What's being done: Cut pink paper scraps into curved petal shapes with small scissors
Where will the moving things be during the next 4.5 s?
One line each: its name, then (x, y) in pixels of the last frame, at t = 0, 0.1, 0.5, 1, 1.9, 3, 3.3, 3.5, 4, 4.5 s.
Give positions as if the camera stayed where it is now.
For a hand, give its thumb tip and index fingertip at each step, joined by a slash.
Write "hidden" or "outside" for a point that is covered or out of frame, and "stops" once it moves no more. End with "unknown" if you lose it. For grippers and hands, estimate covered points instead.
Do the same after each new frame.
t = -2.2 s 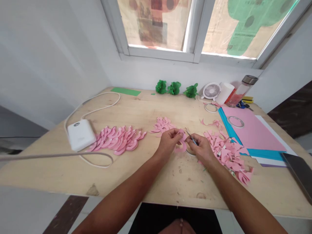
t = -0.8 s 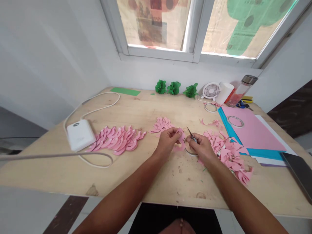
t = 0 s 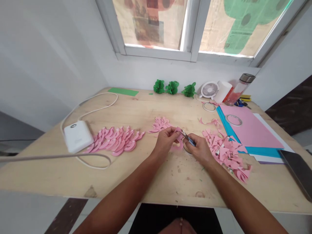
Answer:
curved pink paper piece: (178, 141) (178, 141) (178, 140) (177, 140) (176, 142) (176, 144) (175, 145) stops
left hand: (183, 133)/(181, 134) (182, 133)/(182, 133) (182, 133)/(182, 132) (182, 134)/(183, 132) (183, 136)/(182, 133) (184, 137)/(182, 136) (185, 137)/(181, 136) (185, 137)/(182, 137) stops
right hand: (185, 142)/(185, 145) (185, 142)/(185, 145) (184, 143)/(184, 146) (184, 144)/(184, 147) (184, 144)/(184, 147) (183, 146)/(183, 150) (183, 148)/(182, 151) (183, 148)/(183, 152) (185, 151)/(185, 156) (185, 153)/(185, 158)

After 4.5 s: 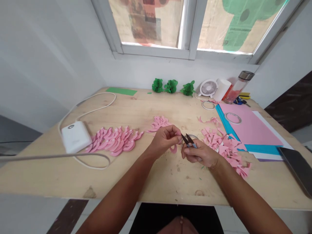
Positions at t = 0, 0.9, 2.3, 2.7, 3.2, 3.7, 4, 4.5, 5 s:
small blue-handled scissors: (189, 142) (187, 151) (196, 134) stops
curved pink paper piece: (174, 146) (174, 142) (178, 140) (178, 142) (176, 144) (177, 144) (179, 144) (179, 145) (182, 145)
left hand: (184, 138)/(180, 137) (184, 139)/(179, 137) (187, 140)/(184, 140) (187, 141)/(184, 139) (186, 139)/(184, 133) (188, 141)/(186, 134) (188, 141)/(186, 135) (185, 136)/(183, 138) (185, 136)/(185, 137)
right hand: (184, 152)/(184, 157) (181, 163)/(180, 171) (187, 140)/(187, 143) (186, 139)/(188, 142) (187, 137)/(188, 141) (184, 137)/(184, 139) (186, 135)/(187, 138) stops

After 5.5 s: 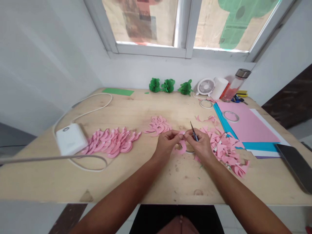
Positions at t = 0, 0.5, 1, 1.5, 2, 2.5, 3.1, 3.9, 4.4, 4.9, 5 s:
small blue-handled scissors: (194, 133) (194, 134) (193, 134) (192, 135) (190, 135) (192, 133) (194, 134) (187, 136) (186, 138) stops
curved pink paper piece: (181, 145) (181, 146) (181, 146) (180, 146) (179, 145) (178, 144) (182, 143) (173, 139) (173, 139) (171, 141) (171, 141)
left hand: (184, 136)/(184, 137) (185, 137)/(183, 137) (185, 137)/(183, 137) (184, 136)/(182, 138) (182, 137)/(181, 139) (182, 136)/(180, 138) (186, 138)/(184, 139) (178, 131)/(175, 135) (180, 132)/(178, 136) (177, 130)/(178, 135) (178, 130)/(177, 137)
right hand: (186, 136)/(186, 139) (185, 135)/(185, 138) (185, 135)/(184, 139) (185, 135)/(184, 140) (184, 136)/(183, 141) (185, 134)/(183, 138) (186, 136)/(186, 138) (183, 139)/(183, 143) (181, 142)/(183, 147) stops

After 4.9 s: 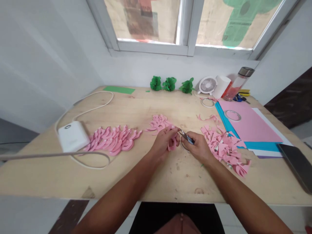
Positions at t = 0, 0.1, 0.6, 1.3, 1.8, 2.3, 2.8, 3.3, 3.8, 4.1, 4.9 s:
left hand: (179, 128)/(180, 133) (180, 128)/(179, 135) (181, 131)/(177, 139) (181, 133)/(178, 139) (181, 132)/(179, 139) (182, 132)/(180, 138) (182, 133)/(185, 132) (181, 133)/(181, 132) (181, 134)/(181, 132) stops

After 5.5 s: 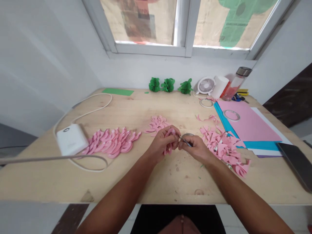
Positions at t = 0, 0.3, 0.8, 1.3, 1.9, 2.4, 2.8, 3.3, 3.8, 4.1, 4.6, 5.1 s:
small blue-handled scissors: (186, 142) (186, 142) (186, 143) (185, 143) (185, 143) (185, 138) (186, 136) (186, 135) (185, 134) (183, 139) (183, 144) (183, 144)
curved pink paper piece: (170, 141) (170, 141) (170, 142) (170, 143) (170, 142) (169, 142) (172, 140) (172, 140) (171, 139) (172, 133) (174, 133) (175, 133)
left hand: (179, 139)/(179, 136) (179, 140)/(179, 137) (178, 141)/(180, 137) (178, 141)/(180, 138) (178, 141)/(180, 138) (178, 135)/(178, 132) (181, 135)/(179, 134) (182, 133)/(177, 137) (179, 131)/(173, 140) (178, 133)/(172, 139) (179, 135)/(173, 141) (179, 136)/(176, 141)
right hand: (179, 145)/(180, 151) (179, 145)/(180, 151) (180, 145)/(180, 152) (180, 147)/(180, 153) (181, 146)/(180, 153) (180, 143)/(181, 147) (181, 141)/(183, 143) (180, 141)/(183, 141) (180, 141)/(181, 139) (183, 137)/(182, 135) (187, 136)/(182, 133) (187, 136)/(181, 133)

